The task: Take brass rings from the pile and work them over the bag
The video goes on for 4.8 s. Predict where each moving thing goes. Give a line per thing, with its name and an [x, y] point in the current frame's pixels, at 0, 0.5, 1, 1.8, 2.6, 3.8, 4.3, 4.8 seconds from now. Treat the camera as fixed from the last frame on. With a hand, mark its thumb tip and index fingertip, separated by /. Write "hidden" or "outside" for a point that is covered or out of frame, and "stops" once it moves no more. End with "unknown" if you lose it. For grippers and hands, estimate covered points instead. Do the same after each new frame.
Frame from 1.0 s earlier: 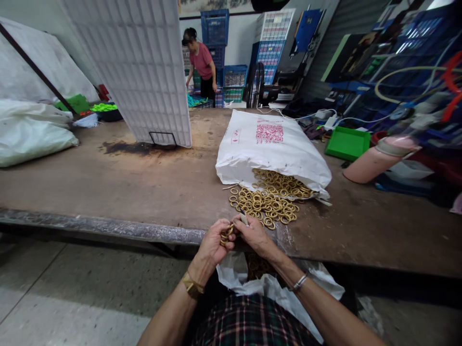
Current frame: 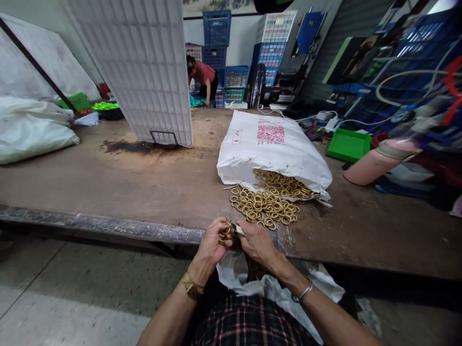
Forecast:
small metal snips: [238, 230] [239, 223] [234, 228] [240, 229] [236, 231] [241, 230] [240, 227] [246, 220]
bunch of brass rings: [225, 234] [225, 233] [224, 233] [226, 223] [226, 234] [225, 230] [227, 229] [230, 228]
right hand: [242, 233]/[238, 234] [246, 227]/[241, 226] [241, 231]/[235, 228] [230, 225]/[234, 233] [235, 234]/[232, 235] [233, 228]/[235, 237] [229, 224]/[235, 233] [238, 218]/[242, 229]

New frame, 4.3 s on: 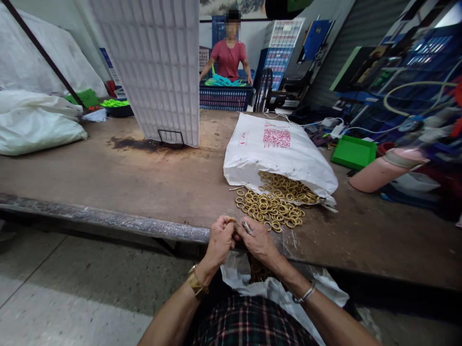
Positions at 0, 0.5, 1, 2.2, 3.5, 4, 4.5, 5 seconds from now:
small metal snips: [247, 228] [252, 220] [260, 223] [279, 235] [256, 243] [266, 233] [268, 240] [281, 236]
bunch of brass rings: [233, 229] [237, 228] [242, 233] [264, 243] [253, 246] [255, 244] [254, 240] [262, 239]
left hand: [236, 222]/[235, 223] [240, 222]/[240, 223] [245, 228]/[245, 225] [264, 235]/[264, 233] [257, 233]/[253, 236] [259, 231]/[253, 238] [259, 240]/[260, 245] [266, 243]/[266, 247]
right hand: [236, 224]/[241, 234] [245, 219]/[248, 230] [251, 222]/[254, 233] [270, 234]/[269, 242] [262, 251]/[251, 242] [264, 234]/[259, 236] [261, 238]/[259, 243] [271, 234]/[270, 244]

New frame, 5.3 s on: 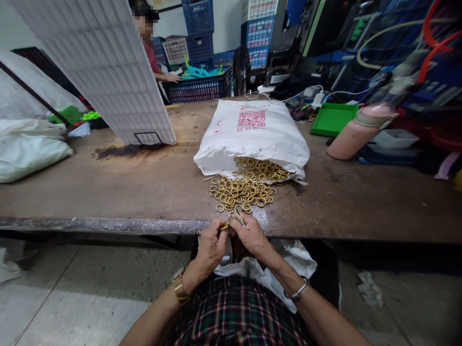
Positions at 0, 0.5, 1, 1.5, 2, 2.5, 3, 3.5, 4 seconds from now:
small metal snips: [239, 218] [237, 222] [234, 226] [229, 231] [229, 232] [229, 232] [228, 233] [241, 220] [232, 218]
bunch of brass rings: [224, 228] [220, 238] [218, 236] [218, 237] [217, 238] [216, 238] [216, 240] [226, 267] hidden
left hand: [227, 229]/[231, 231] [223, 222]/[224, 228] [223, 226]/[220, 225] [223, 225]/[217, 228] [221, 225]/[216, 228] [222, 227]/[217, 228] [221, 229]/[216, 229] [235, 261]/[232, 255] [232, 243]/[234, 243]
right hand: [230, 218]/[234, 228] [228, 220]/[233, 229] [232, 226]/[228, 229] [235, 235]/[227, 231] [236, 236]/[227, 230] [236, 235]/[229, 231] [233, 237]/[228, 234] [246, 223]/[241, 220] [235, 222]/[234, 215]

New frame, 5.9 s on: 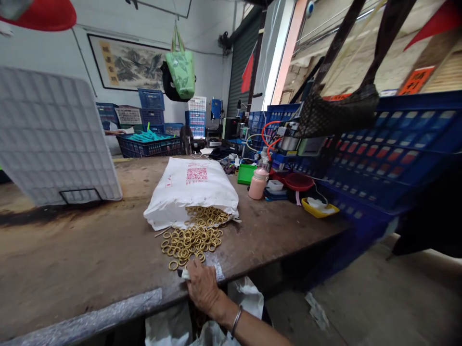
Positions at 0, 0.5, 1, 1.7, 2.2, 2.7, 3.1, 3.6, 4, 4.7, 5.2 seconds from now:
small metal snips: [183, 274] [181, 273] [190, 269] [202, 262] [199, 268] [193, 285] [189, 289] [172, 269] [174, 269] [188, 270] [190, 271]
bunch of brass rings: hidden hidden hidden [192, 273] [188, 281] [184, 284] [179, 285] hidden hidden [174, 284] [176, 284]
right hand: [191, 281]/[187, 270] [195, 276]/[189, 268] [198, 267]/[194, 268] [195, 266]/[198, 277] [191, 270]/[194, 280] [196, 289]/[190, 293] [196, 289]/[190, 286] [175, 271]/[175, 265] [178, 269]/[177, 264] [178, 274]/[182, 288] [182, 273]/[182, 283]

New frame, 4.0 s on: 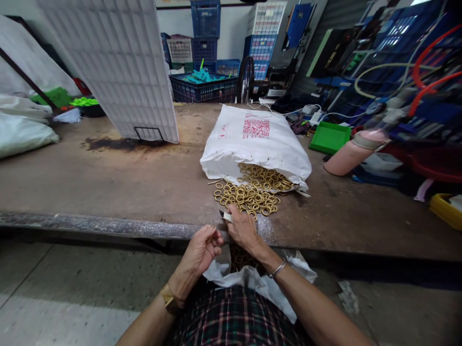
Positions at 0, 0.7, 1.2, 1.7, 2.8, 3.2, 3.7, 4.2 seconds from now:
small metal snips: [226, 216] [242, 224] [244, 225] [234, 234] [239, 207] [245, 218] [244, 219] [235, 230]
bunch of brass rings: hidden [228, 230] [231, 232] [227, 239] [222, 246] [232, 223] [232, 229] [230, 229]
left hand: [217, 227]/[215, 232] [230, 229]/[228, 234] [233, 230]/[229, 236] [231, 228]/[226, 236] [226, 228]/[226, 235] [233, 220]/[233, 222] [235, 225]/[234, 232] [231, 225]/[229, 233]
right hand: [229, 218]/[229, 214] [232, 224]/[235, 236] [236, 225]/[235, 232] [237, 239]/[230, 236] [241, 210]/[240, 206] [238, 219]/[238, 222] [236, 218]/[238, 227] [238, 234]/[233, 234]

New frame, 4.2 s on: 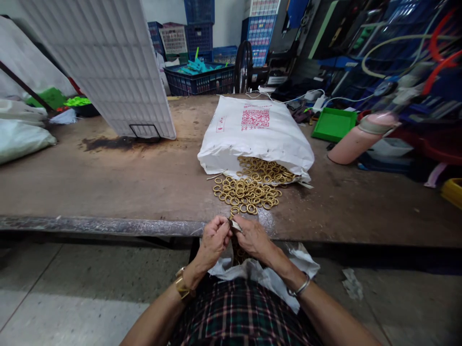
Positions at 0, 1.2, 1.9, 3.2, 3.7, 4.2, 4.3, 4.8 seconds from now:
small metal snips: [235, 225] [242, 211] [239, 218] [238, 215] [237, 213] [239, 217] stops
bunch of brass rings: [229, 225] [219, 231] [227, 226] [215, 236] [216, 232] [226, 225] [226, 225] [225, 228]
left hand: [230, 221]/[229, 228] [224, 217]/[223, 220] [230, 220]/[230, 227] [220, 220]/[220, 225] [222, 220]/[219, 223] [229, 220]/[229, 225] stops
right hand: [238, 230]/[233, 229] [238, 213]/[236, 217] [230, 217]/[233, 227] [237, 216]/[238, 212] [238, 217]/[235, 213] [232, 217]/[231, 221] [232, 216]/[233, 224] [231, 218]/[232, 226]

